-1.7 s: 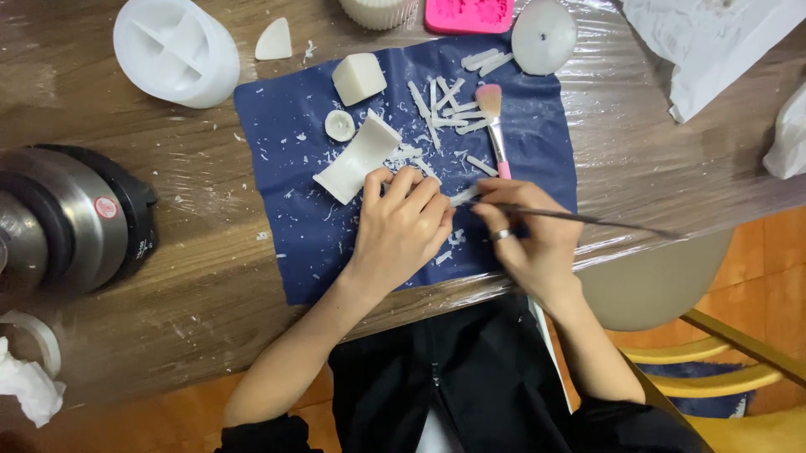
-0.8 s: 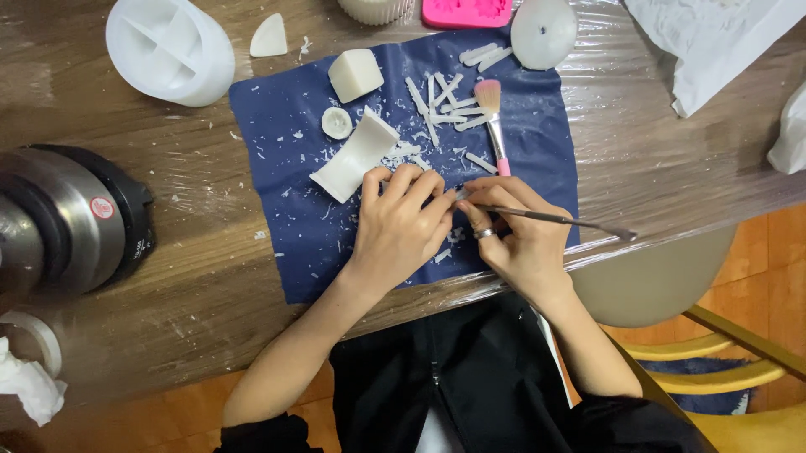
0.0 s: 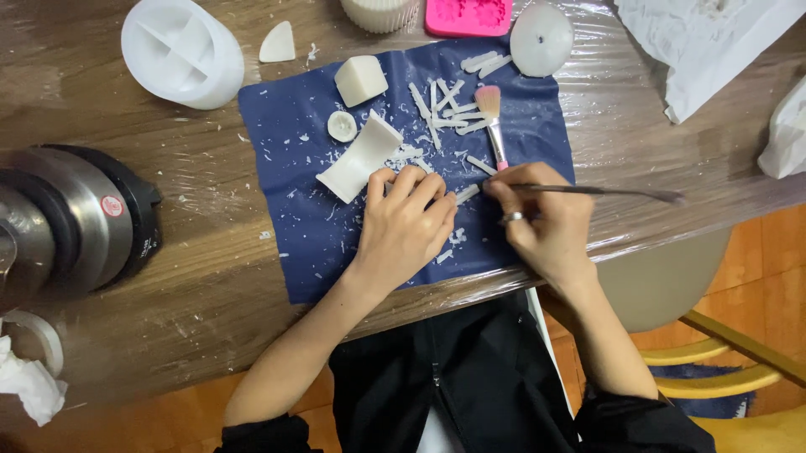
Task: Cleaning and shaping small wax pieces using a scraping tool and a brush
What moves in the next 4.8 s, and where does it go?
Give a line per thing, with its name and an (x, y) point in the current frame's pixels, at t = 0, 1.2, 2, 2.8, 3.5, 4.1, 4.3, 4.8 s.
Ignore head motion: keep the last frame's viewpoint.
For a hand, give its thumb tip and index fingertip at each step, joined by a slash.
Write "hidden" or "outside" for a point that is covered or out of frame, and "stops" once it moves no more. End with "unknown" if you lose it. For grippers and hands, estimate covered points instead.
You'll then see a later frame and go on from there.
metal scraping tool: (582, 190) (540, 221) (538, 228) (592, 219) (556, 214) (566, 208) (560, 213) (567, 209)
right hand: (489, 184)/(492, 190) (469, 198)/(472, 210) (480, 191)/(485, 205) (489, 189)/(495, 196) (464, 196)/(475, 207) (480, 186)/(486, 197) (482, 187)/(488, 198) (466, 196)/(477, 205)

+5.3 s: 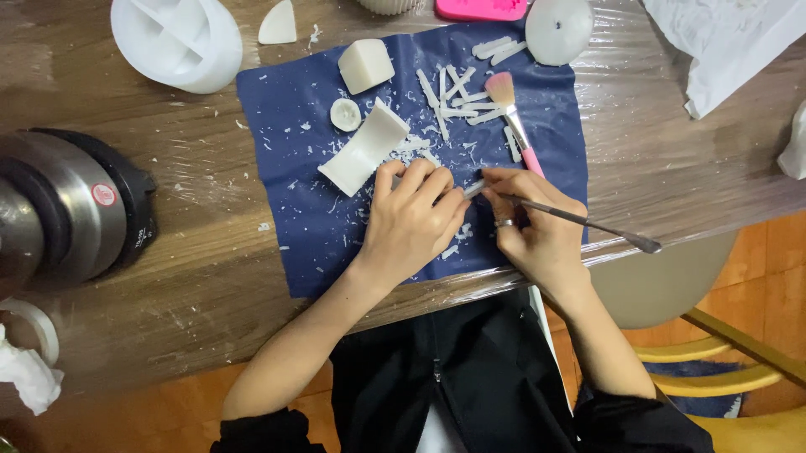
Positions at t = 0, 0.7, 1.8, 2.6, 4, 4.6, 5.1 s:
metal scraping tool: (574, 219) (594, 207) (600, 250) (486, 258) (522, 267) (542, 259) (560, 253)
small white wax strip: (472, 190) (475, 189) (469, 202) (449, 162) (479, 181) stops
left hand: (464, 192)/(455, 199) (463, 192)/(455, 201) (476, 201)/(463, 200) (445, 173)/(450, 160) (479, 188)/(488, 180) (471, 188)/(475, 179) (470, 189)/(482, 177)
right hand: (482, 188)/(493, 202) (484, 186)/(494, 198) (493, 204)/(495, 209) (483, 236)/(477, 216) (504, 220)/(475, 211) (499, 208)/(491, 167) (495, 207)/(492, 165)

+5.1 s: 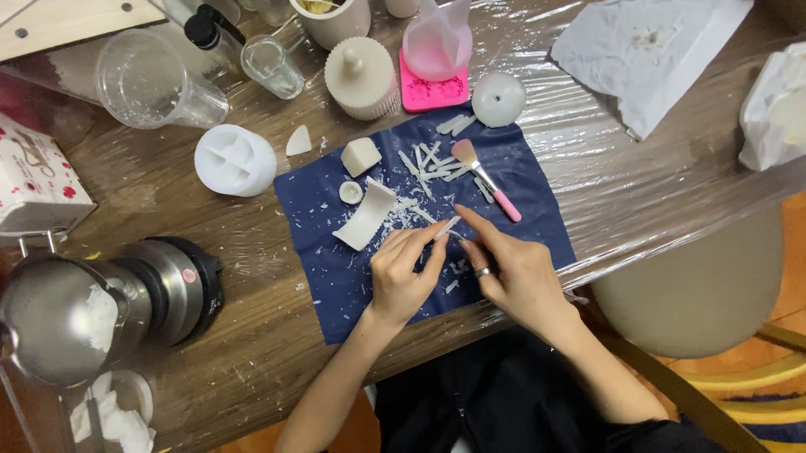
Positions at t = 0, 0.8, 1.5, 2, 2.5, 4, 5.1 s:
metal scraping tool: (526, 273) (535, 274) (534, 268) (536, 269) (543, 276) (566, 260) (526, 310)
small white wax strip: (447, 228) (447, 236) (446, 234) (446, 230) (434, 224) (445, 236) (459, 282)
left hand: (443, 233)/(448, 222) (446, 241)/(445, 243) (443, 239)/(445, 243) (443, 237)/(447, 239) (431, 236)/(433, 239) (436, 241)/(438, 247) (452, 266)/(453, 285)
right hand: (467, 244)/(456, 213) (468, 238)/(451, 221) (476, 237)/(454, 225) (480, 238)/(455, 219) (481, 244)/(470, 203) (501, 230)/(488, 191) (468, 285)/(443, 261)

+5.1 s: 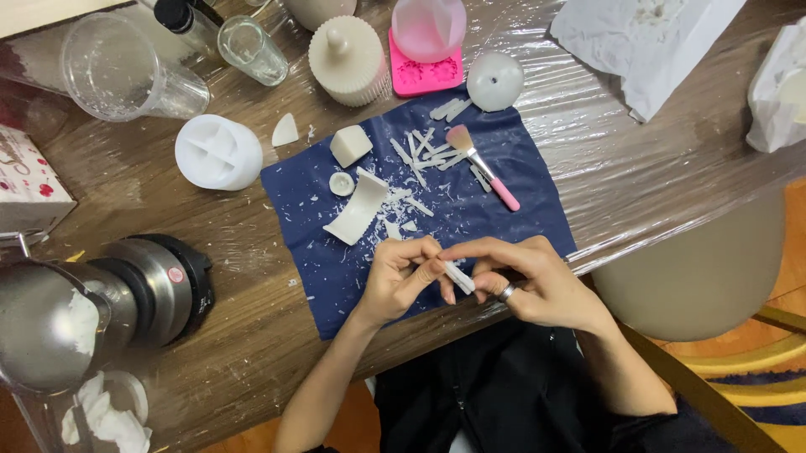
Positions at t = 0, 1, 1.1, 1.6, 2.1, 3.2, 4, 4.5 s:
metal scraping tool: (529, 306) (512, 289) (509, 289) hidden hidden (557, 238) (561, 232) (537, 244)
small white wax strip: (458, 277) (452, 250) (453, 248) (452, 258) (456, 263) (455, 228) (436, 203) (436, 203)
left hand: (451, 261)/(452, 280) (462, 259)/(458, 272) (463, 263)/(457, 273) (466, 268)/(445, 288) (470, 272)/(447, 303) (457, 238)/(452, 264) (431, 223)/(419, 181) (452, 237)/(456, 235)
right hand: (468, 281)/(441, 256) (469, 256)/(449, 230) (472, 255)/(450, 233) (475, 259)/(440, 243) (476, 262)/(445, 250) (484, 208)/(482, 198) (474, 211)/(472, 211) (466, 243)/(461, 242)

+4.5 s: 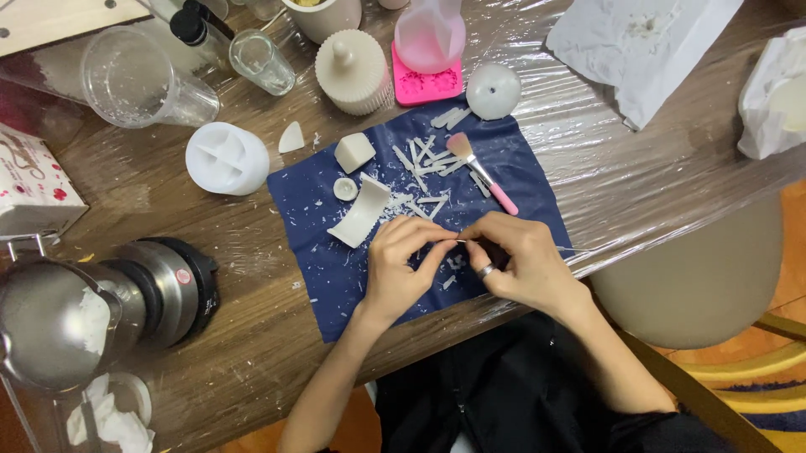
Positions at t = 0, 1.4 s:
metal scraping tool: (535, 245) (623, 254)
left hand: (453, 239)/(456, 237) (399, 325)/(399, 280)
right hand: (466, 245)/(461, 244) (556, 289)/(549, 265)

